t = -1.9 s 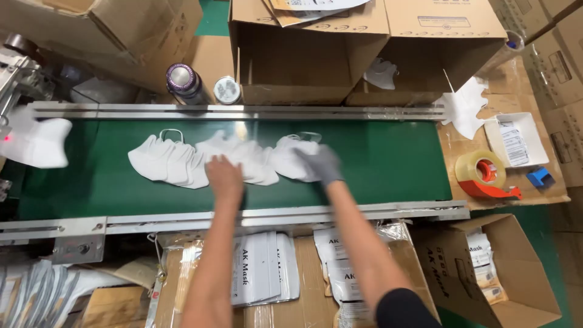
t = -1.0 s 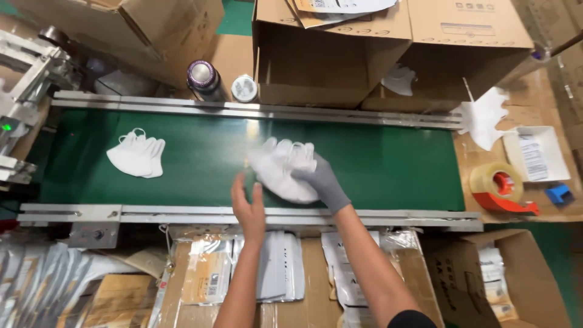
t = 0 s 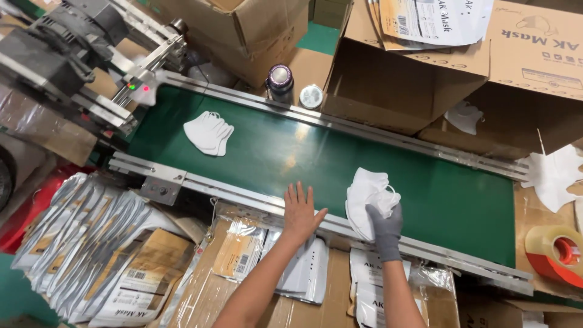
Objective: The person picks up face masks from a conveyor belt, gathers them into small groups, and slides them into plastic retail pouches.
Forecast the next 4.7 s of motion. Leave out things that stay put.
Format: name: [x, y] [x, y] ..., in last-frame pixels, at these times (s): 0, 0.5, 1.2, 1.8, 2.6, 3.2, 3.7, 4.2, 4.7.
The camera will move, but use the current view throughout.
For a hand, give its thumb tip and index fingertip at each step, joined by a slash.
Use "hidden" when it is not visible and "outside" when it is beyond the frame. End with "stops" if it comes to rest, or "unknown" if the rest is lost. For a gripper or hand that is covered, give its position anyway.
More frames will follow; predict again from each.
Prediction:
bunch of white face masks: [369, 200] [369, 198] [307, 189] [322, 205] [329, 235] [318, 258] hidden hidden hidden
white and orange AK Mask pouch: [255, 255] [255, 255] [255, 255] [255, 255] [250, 245] [296, 255] [316, 252] [309, 310] [315, 314]
left hand: [325, 210]/[309, 187] [241, 142]/[230, 140] [309, 193]/[304, 177] [312, 218]/[303, 183] [271, 249]/[267, 245] [310, 264]/[309, 262] [322, 292]/[343, 282] [298, 276]/[296, 271] [320, 277]/[310, 276]
right hand: [367, 206]/[383, 195] [370, 201]/[384, 190] [316, 208]/[324, 176] [332, 212]/[337, 189] [341, 239]/[337, 230] [309, 268]/[326, 252] [325, 277]/[330, 260] [332, 307]/[343, 296] [318, 302]/[320, 293]

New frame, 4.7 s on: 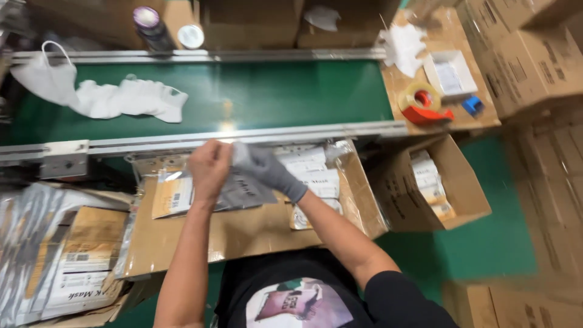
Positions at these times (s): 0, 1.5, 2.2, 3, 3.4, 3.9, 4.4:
bunch of white face masks: [137, 100] [137, 100] [137, 100] [137, 100] [137, 100] [210, 87] [219, 80]
white and orange AK Mask pouch: [241, 182] [293, 161] stops
left hand: [228, 145]/[222, 152] [262, 155]/[238, 131] [261, 175]/[235, 131] [261, 175]/[238, 134] [211, 121]/[201, 114] [223, 111]/[212, 103] [220, 114]/[189, 80]
right hand: [239, 171]/[240, 168] [281, 122]/[286, 125] [271, 140]/[280, 126] [273, 143]/[282, 130] [297, 97]/[297, 103] [214, 95]/[223, 96] [233, 107]/[237, 79]

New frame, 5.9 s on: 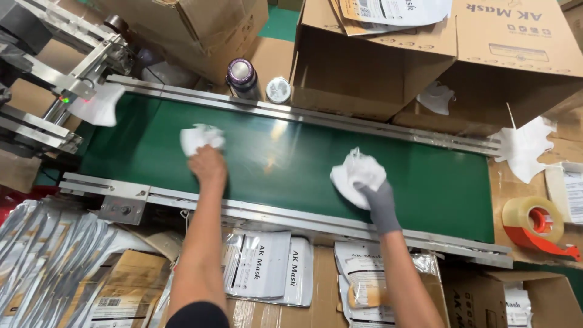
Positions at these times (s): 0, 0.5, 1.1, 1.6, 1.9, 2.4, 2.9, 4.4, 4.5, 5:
bunch of white face masks: [357, 178] [301, 177] [293, 204] [302, 172] [305, 186] [299, 184] [386, 136] [300, 255] [270, 266] [317, 300]
white and orange AK Mask pouch: [251, 265] [251, 265] [251, 265] [251, 265] [251, 265] [251, 265] [247, 242] [226, 253] [228, 258] [274, 254]
left hand: [215, 148]/[211, 153] [291, 193]/[280, 164] [283, 207]/[287, 198] [293, 183]/[285, 178] [293, 194]/[290, 173] [287, 199]/[265, 173] [266, 236]/[264, 239] [249, 254]/[247, 253] [258, 266]/[257, 266] [305, 264]/[304, 264]
right hand: [357, 184]/[363, 170] [300, 192]/[303, 165] [320, 174]/[324, 157] [301, 199]/[300, 193] [311, 191]/[318, 167] [303, 200]/[313, 170] [307, 207]/[315, 184] [307, 248]/[307, 235] [283, 256]/[280, 245] [304, 275]/[318, 259]

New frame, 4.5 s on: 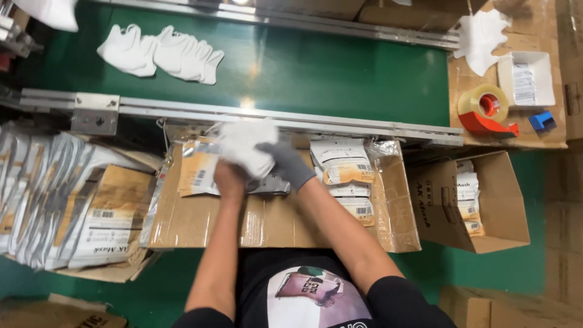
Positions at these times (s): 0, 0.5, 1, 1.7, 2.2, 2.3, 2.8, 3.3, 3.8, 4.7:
bunch of white face masks: [246, 146] [287, 159] hidden hidden hidden hidden hidden hidden hidden hidden
bunch of white face masks: [185, 56] [185, 56] [185, 56] [185, 56] [185, 56] [185, 56] [185, 56] [185, 56] [297, 20] [293, 76]
white and orange AK Mask pouch: [208, 169] [257, 155] [281, 127] [282, 173] [270, 153] [305, 162] [334, 178] stops
left hand: [237, 166]/[236, 167] [278, 140]/[277, 141] [278, 151]/[303, 143] [268, 150]/[267, 152] [253, 122]/[253, 129] [276, 131]/[274, 133] [255, 128]/[254, 125] [234, 68]/[234, 66] [216, 47]/[189, 34] [265, 100]/[244, 77]
right hand: [259, 144]/[255, 139] [279, 155]/[291, 143] [280, 148]/[281, 133] [285, 164]/[290, 166] [328, 202]/[321, 201] [337, 195]/[333, 179] [350, 156]/[372, 141] [347, 68]/[351, 82] [300, 46]/[305, 37] [300, 86]/[309, 78]

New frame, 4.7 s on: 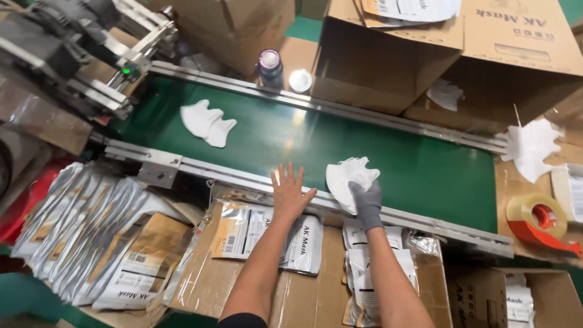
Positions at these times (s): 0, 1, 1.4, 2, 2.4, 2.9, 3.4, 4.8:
bunch of white face masks: [349, 182] [349, 188] [357, 174] [291, 170] [300, 183] [326, 203] [323, 211] hidden
white and orange AK Mask pouch: [248, 232] [248, 232] [248, 232] [248, 232] [248, 232] [247, 237] [246, 229] [308, 217]
left hand: [315, 190]/[301, 167] [309, 176]/[293, 155] [257, 139]/[253, 139] [299, 167]/[295, 156] [307, 186]/[294, 151] [277, 237]/[268, 238] [271, 227]/[271, 224] [305, 237]/[298, 212]
right hand: [351, 182]/[360, 176] [351, 184]/[361, 176] [348, 171]/[357, 158] [320, 172]/[327, 146] [301, 193]/[313, 161] [333, 197]/[338, 185] [330, 219]/[336, 204] [327, 255]/[329, 236]

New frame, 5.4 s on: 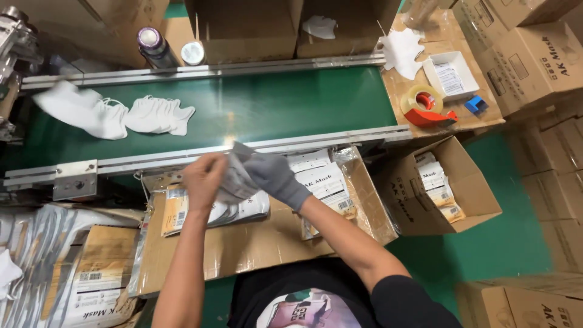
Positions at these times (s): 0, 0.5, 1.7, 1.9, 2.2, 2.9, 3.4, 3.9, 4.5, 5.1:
white and orange AK Mask pouch: [235, 178] [252, 187] [296, 179] [303, 175] [390, 154] [413, 176] [406, 194] [413, 201] [411, 189] [405, 189]
stack of filled AK Mask pouches: [322, 191] [322, 191] [302, 201] [304, 194] [374, 174] [404, 185] [398, 203] [406, 210] [403, 197] [397, 197]
left hand: [232, 164]/[231, 160] [242, 164]/[239, 166] [301, 221]/[284, 187] [314, 216]/[305, 188] [251, 175]/[246, 167] [413, 166]/[417, 159] [402, 205]/[405, 180] [438, 154]/[437, 155] [416, 108]/[415, 99] [412, 103]/[410, 100]
right hand: [247, 169]/[248, 171] [242, 168]/[244, 167] [304, 175]/[309, 179] [305, 181]/[316, 168] [405, 171]/[406, 154] [410, 182]/[407, 179] [408, 201]/[427, 190] [412, 207]/[436, 198] [415, 197]/[433, 187] [414, 201]/[429, 188]

